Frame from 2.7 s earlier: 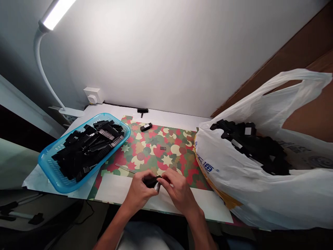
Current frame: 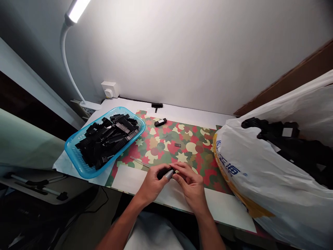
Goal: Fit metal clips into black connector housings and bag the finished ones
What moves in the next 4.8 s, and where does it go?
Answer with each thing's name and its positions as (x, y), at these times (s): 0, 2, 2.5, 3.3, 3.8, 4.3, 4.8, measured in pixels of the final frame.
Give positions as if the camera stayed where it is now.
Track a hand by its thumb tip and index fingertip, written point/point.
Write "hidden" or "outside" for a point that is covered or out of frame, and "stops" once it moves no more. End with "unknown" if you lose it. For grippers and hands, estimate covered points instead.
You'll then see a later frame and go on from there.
black connector housing: (164, 172) (161, 164) (165, 170) (162, 169) hidden hidden hidden
left hand: (173, 173)/(176, 174) (166, 169)/(165, 166) (171, 170)/(170, 170) (157, 168)/(162, 158) (123, 155)/(122, 147) (114, 148)/(115, 140) (108, 156)/(110, 142)
right hand: (172, 173)/(170, 165) (179, 219)/(186, 202) unknown

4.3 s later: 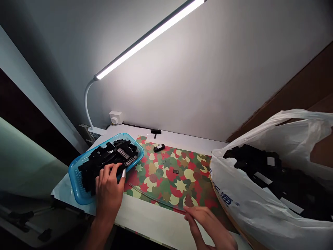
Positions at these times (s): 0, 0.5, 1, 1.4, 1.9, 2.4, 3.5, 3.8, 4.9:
black connector housing with white label: hidden (116, 174) (115, 180) (117, 181) (162, 204) (165, 206) (162, 210) (163, 211) (163, 208)
left hand: (119, 173)/(120, 164) (114, 180)/(117, 166) (113, 183)/(118, 173) (114, 184)/(120, 174) (160, 187)/(169, 187) (167, 189)/(172, 204) (165, 188)/(170, 190) (167, 190)/(169, 189) (167, 186)/(170, 193)
right hand: (191, 214)/(182, 211) (178, 211)/(171, 211) (174, 212)/(169, 212) (174, 212)/(169, 213) (168, 215)/(175, 185) (163, 220)/(167, 187) (158, 222)/(172, 185) (161, 223)/(174, 188) (162, 222)/(170, 190)

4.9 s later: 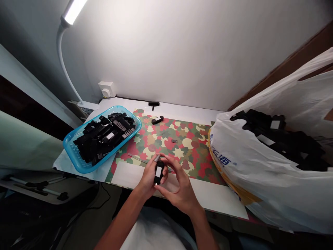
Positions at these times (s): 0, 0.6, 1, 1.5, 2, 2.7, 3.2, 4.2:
left hand: (162, 153)/(165, 160) (163, 156)/(165, 159) (162, 156)/(163, 158) (160, 155)/(163, 159) (165, 157)/(171, 163) (165, 158)/(170, 171) (165, 157)/(170, 171) (167, 158)/(170, 175)
right hand: (157, 183)/(165, 157) (157, 183)/(170, 160) (156, 183)/(166, 161) (157, 181)/(168, 157) (162, 177)/(178, 156) (159, 179)/(174, 154) stops

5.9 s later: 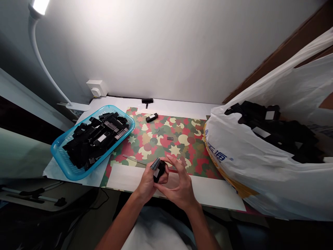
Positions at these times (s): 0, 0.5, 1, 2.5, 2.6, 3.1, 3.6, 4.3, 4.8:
black connector housing with white label: (159, 171) (160, 168) (169, 162) (168, 164) (166, 165) (164, 169) (159, 165) (162, 171) (164, 169)
left hand: (160, 158)/(167, 173) (160, 158)/(166, 166) (167, 164)/(175, 157) (167, 163)/(173, 159) (168, 163)/(172, 159) (167, 162)/(171, 159) (160, 159)/(165, 157) (163, 162)/(166, 161) (164, 161)/(167, 159)
right hand: (156, 179)/(168, 156) (162, 175)/(164, 153) (165, 169)/(173, 149) (162, 170)/(172, 148) (160, 172)/(168, 150) (172, 161)/(170, 161) (176, 162)/(173, 163) (174, 162)/(172, 165) (171, 162)/(166, 162)

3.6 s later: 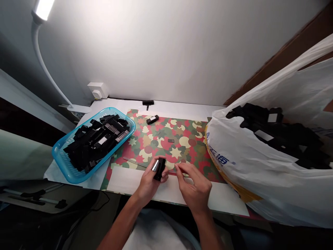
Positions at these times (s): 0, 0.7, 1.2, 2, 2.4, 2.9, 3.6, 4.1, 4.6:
black connector housing with white label: (159, 169) (163, 174) (164, 172) (155, 167) (157, 169) (159, 172) (162, 176) (155, 173) (164, 179)
left hand: (160, 162)/(166, 160) (164, 166)/(167, 164) (165, 165)/(168, 162) (156, 160)/(159, 158) (156, 160)/(161, 159) (157, 161)/(163, 162) (159, 160)/(164, 168) (146, 158)/(152, 166) (163, 166)/(164, 168)
right hand: (177, 166)/(174, 167) (175, 166)/(172, 168) (171, 165)/(167, 165) (161, 187)/(156, 190) (162, 187)/(157, 189) (163, 188)/(159, 191) (166, 189)/(165, 194) (164, 190)/(163, 194) (173, 175)/(171, 178)

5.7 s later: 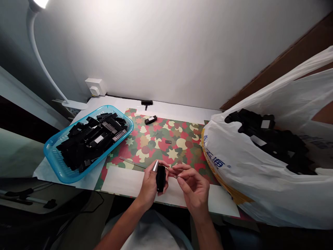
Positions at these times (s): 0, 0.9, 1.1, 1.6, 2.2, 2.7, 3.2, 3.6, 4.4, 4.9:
small metal clip: (175, 176) (170, 186) (176, 179) (169, 174) (169, 173) (168, 170) (167, 169) hidden hidden hidden
left hand: (161, 163)/(166, 167) (157, 159)/(160, 161) (159, 161)/(163, 163) (164, 165)/(165, 172) (164, 163)/(163, 171) (165, 162)/(162, 170) (163, 161)/(162, 171) (164, 162)/(163, 171) (166, 162)/(163, 171) (163, 161)/(163, 160)
right hand: (179, 177)/(178, 179) (174, 184)/(170, 189) (180, 182)/(177, 183) (172, 175)/(169, 173) (174, 174)/(169, 173) (173, 172)/(167, 170) (172, 171)/(164, 167) (167, 171)/(165, 170) (168, 171)/(165, 169) (166, 170)/(162, 166)

